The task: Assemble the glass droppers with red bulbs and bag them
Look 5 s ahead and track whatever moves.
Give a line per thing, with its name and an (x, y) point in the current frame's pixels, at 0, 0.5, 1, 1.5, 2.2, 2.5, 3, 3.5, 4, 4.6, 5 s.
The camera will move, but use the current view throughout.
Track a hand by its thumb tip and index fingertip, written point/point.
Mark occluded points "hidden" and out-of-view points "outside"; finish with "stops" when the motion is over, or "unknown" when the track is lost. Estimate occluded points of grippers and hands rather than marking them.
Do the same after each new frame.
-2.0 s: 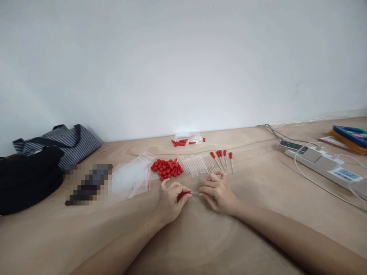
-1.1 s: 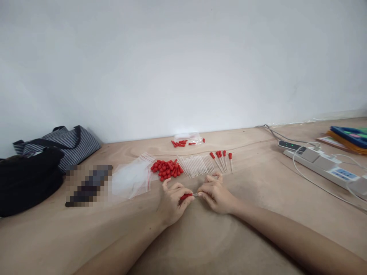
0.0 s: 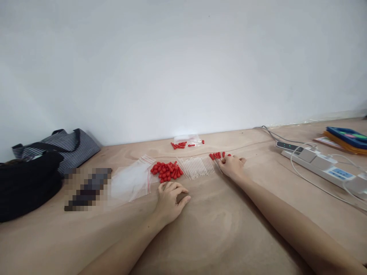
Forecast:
red rubber bulb: hidden hidden hidden (183, 193) (185, 196) (187, 190) (185, 190) (186, 194) (189, 198) (188, 196) (208, 154)
glass dropper tube: hidden hidden hidden (202, 182) (200, 190) (200, 186) (196, 192) (197, 195) (198, 197) (199, 195) (213, 162)
left hand: (187, 197)/(188, 195) (172, 174)/(174, 170) (168, 166)/(171, 168) (182, 198)/(184, 191) (183, 195)/(184, 196) (184, 192)/(189, 190) (186, 192)/(188, 193) (187, 196)/(189, 197) (191, 199)/(193, 202) (190, 195)/(191, 198) (183, 191)/(182, 183)
right hand: (220, 160)/(222, 169) (212, 162)/(213, 166) (211, 163)/(211, 164) (209, 183)/(212, 186) (205, 190)/(204, 191) (205, 187)/(205, 190) (201, 194)/(198, 196) (202, 195)/(199, 198) (201, 196)/(202, 201) (203, 194)/(203, 196) (215, 164)/(215, 171)

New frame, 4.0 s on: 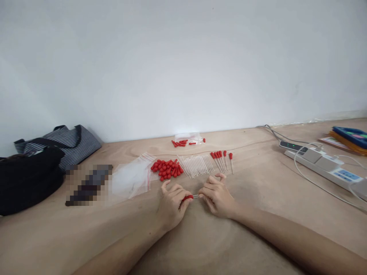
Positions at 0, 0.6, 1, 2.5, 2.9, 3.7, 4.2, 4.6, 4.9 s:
red rubber bulb: (188, 197) (188, 194) (208, 152) (207, 156) stops
glass dropper tube: (197, 196) (198, 194) (214, 160) (213, 164) stops
red rubber bulb: hidden hidden hidden (186, 190) (186, 193) (186, 188) (187, 194) (188, 196) (188, 198)
glass dropper tube: hidden hidden hidden (202, 184) (203, 187) (196, 189) (196, 194) stops
left hand: (190, 197)/(192, 201) (190, 193)/(191, 196) (182, 190)/(182, 181) (183, 190)/(184, 189) (189, 196)/(191, 190) (187, 189)/(190, 189) (189, 195)/(191, 197) (191, 197)/(193, 200) (192, 198)/(193, 200)
right hand: (201, 194)/(202, 199) (203, 193)/(203, 195) (216, 163)/(215, 169) (208, 184)/(211, 187) (206, 191)/(204, 186) (202, 192)/(199, 194) (203, 194)/(200, 197) (202, 193)/(202, 199) (201, 194)/(203, 202)

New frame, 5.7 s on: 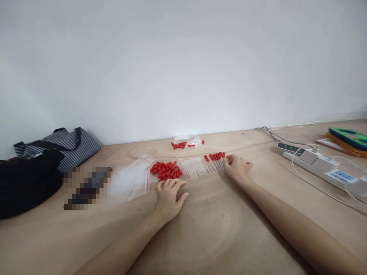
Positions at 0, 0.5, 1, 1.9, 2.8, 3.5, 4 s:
glass dropper tube: hidden hidden hidden (205, 191) (196, 192) (197, 190) (195, 194)
left hand: (184, 193)/(186, 185) (180, 180)/(178, 177) (182, 171)/(176, 172) (182, 198)/(184, 197) (186, 193)/(189, 193) stops
right hand: (225, 159)/(225, 160) (217, 162)/(218, 164) (209, 165)/(211, 168) (212, 192)/(214, 193) (202, 193)/(199, 196) (203, 193)/(200, 195) (201, 197)/(199, 199)

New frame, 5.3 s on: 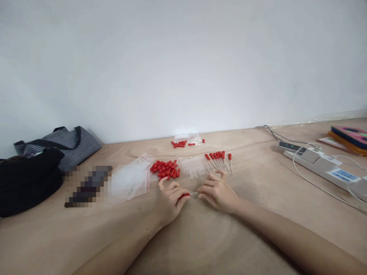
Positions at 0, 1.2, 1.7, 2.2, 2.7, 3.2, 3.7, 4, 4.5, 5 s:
red rubber bulb: hidden hidden hidden (183, 193) (185, 191) (185, 190) (186, 196) (186, 198) (185, 200) (188, 183)
glass dropper tube: hidden hidden hidden (204, 190) (202, 188) (195, 192) (194, 196) (195, 197) (195, 198) (200, 183)
left hand: (190, 195)/(190, 197) (178, 180)/(177, 176) (178, 173)/(178, 174) (181, 195)/(183, 192) (185, 193)/(188, 192) (185, 192)/(187, 192) (188, 196)/(189, 199) (189, 198)/(190, 201) (189, 199)/(190, 202) (185, 194)/(184, 184)
right hand: (199, 195)/(198, 195) (210, 162)/(211, 166) (208, 160)/(211, 164) (210, 193)/(210, 192) (206, 188)/(205, 191) (200, 193)/(198, 195) (200, 196)/(199, 201) (199, 196)/(200, 199) (196, 196)/(199, 203) (208, 183)/(205, 184)

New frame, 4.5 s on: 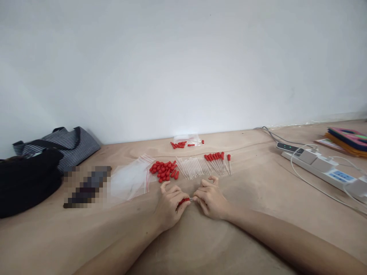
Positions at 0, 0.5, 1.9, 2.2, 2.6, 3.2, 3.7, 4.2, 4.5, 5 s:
red rubber bulb: (185, 200) (188, 183) hidden hidden hidden hidden hidden hidden hidden hidden
glass dropper tube: (194, 199) (199, 184) hidden hidden hidden hidden hidden hidden hidden hidden
red rubber bulb: hidden hidden (176, 176) (181, 194) (183, 194) (183, 189) (183, 193) (184, 197) (185, 199) (184, 194)
glass dropper tube: hidden hidden hidden (204, 171) (199, 188) (194, 190) (192, 194) (193, 197) (193, 198) (194, 194)
left hand: (189, 200)/(189, 202) (184, 194)/(183, 185) (175, 179)/(178, 178) (179, 196)/(183, 194) (183, 195)/(186, 191) (183, 191)/(185, 192) (182, 193)/(185, 196) (186, 196)/(187, 200) (188, 198)/(188, 202) (185, 194)/(187, 194)
right hand: (195, 196)/(198, 203) (207, 184)/(204, 185) (211, 164)/(210, 166) (210, 172)/(211, 173) (205, 190)/(205, 186) (201, 190)/(199, 192) (199, 196)/(194, 198) (199, 195)/(199, 200) (197, 195)/(200, 203) (201, 194)/(199, 195)

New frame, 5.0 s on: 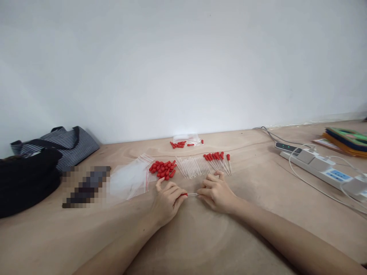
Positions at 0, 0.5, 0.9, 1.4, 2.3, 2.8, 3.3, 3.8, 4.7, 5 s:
red rubber bulb: hidden hidden hidden hidden (182, 195) (183, 190) (183, 195) (184, 198) (194, 167) (222, 158)
glass dropper tube: hidden hidden hidden hidden (197, 192) (193, 190) (192, 195) (193, 197) (204, 173) (226, 164)
left hand: (184, 193)/(186, 193) (178, 189)/(178, 183) (174, 180)/(173, 177) (174, 174)/(173, 175) (183, 197)/(186, 195) (183, 191)/(186, 192) (184, 195)/(186, 197) (187, 198)/(188, 201) (179, 190)/(180, 180) (174, 187)/(174, 181)
right hand: (200, 193)/(199, 195) (220, 164)/(220, 167) (211, 165)/(212, 167) (207, 162)/(210, 166) (202, 194)/(200, 192) (200, 191)/(199, 194) (199, 196)/(194, 198) (199, 195)/(199, 200) (211, 176)/(208, 177) (222, 163)/(223, 163)

